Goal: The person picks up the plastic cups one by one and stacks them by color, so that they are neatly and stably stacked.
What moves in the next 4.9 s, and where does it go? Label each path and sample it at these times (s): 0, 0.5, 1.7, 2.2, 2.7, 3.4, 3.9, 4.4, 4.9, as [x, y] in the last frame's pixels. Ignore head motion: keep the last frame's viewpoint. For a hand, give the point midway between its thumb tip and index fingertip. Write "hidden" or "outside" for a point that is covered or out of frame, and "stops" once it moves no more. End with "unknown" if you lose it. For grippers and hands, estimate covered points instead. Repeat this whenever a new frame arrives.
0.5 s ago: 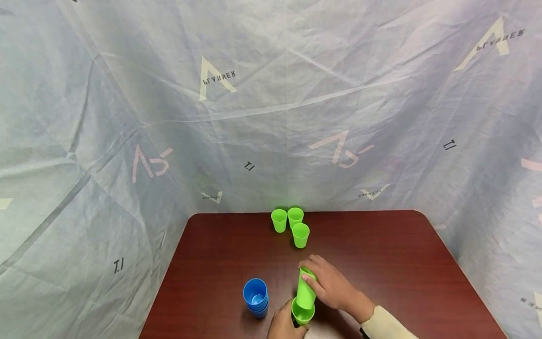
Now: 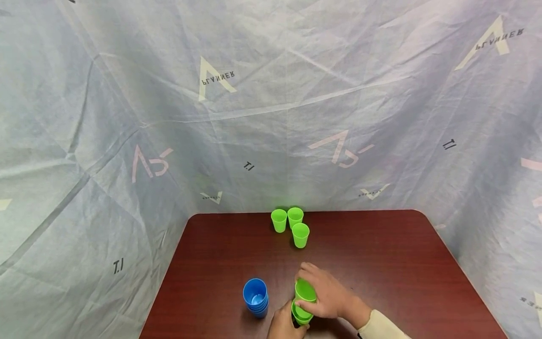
green plastic cup: [305, 297] [303, 307] stops
right hand: [296, 296] [293, 308] [294, 297] [299, 276] [300, 254] [296, 240] [293, 239] [293, 237] [300, 239]

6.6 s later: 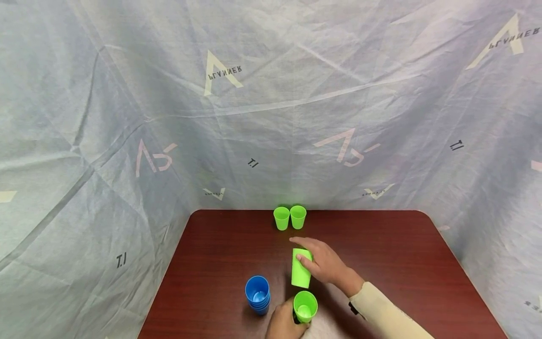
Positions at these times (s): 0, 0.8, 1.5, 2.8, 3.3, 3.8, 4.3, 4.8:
green plastic cup: [301, 268] [304, 289] [300, 296] [306, 304] stops
left hand: [307, 316] [307, 317] [307, 315] [310, 301] stops
right hand: [294, 249] [291, 271] [294, 296] [294, 291] [295, 259] [297, 244] [295, 230] [293, 222]

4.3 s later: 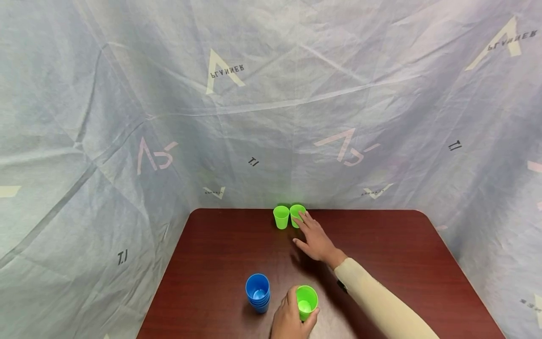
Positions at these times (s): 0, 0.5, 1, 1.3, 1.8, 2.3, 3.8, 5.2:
green plastic cup: [297, 216] [297, 216] [296, 216] [296, 219] [300, 225] [300, 236] [300, 271] [305, 295]
right hand: [294, 229] [292, 220] [294, 218] [295, 218] [297, 221] [296, 229] [293, 262] [298, 298]

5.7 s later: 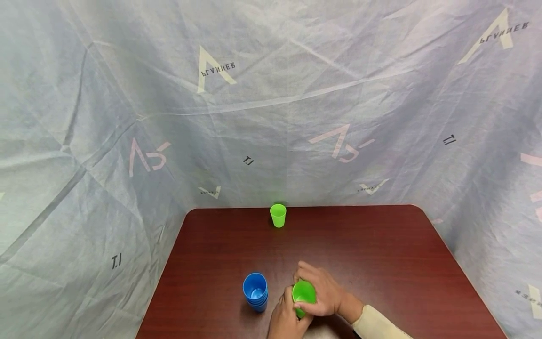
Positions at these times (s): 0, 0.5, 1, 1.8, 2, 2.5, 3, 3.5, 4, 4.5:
right hand: [296, 297] [297, 293] [299, 262] [288, 243] [286, 240] [281, 232] [278, 228] [274, 225] [273, 222] [275, 217]

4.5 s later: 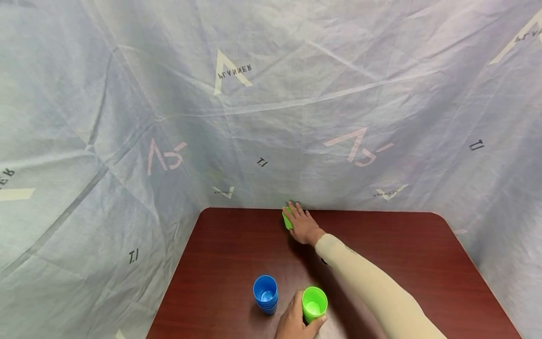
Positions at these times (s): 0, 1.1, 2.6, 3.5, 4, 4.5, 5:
green plastic cup: [288, 218] [289, 222] [303, 244] [303, 254] [306, 264] [309, 278] [312, 289]
right hand: [287, 220] [288, 222] [298, 232] [300, 244] [304, 252] [303, 263] [305, 277]

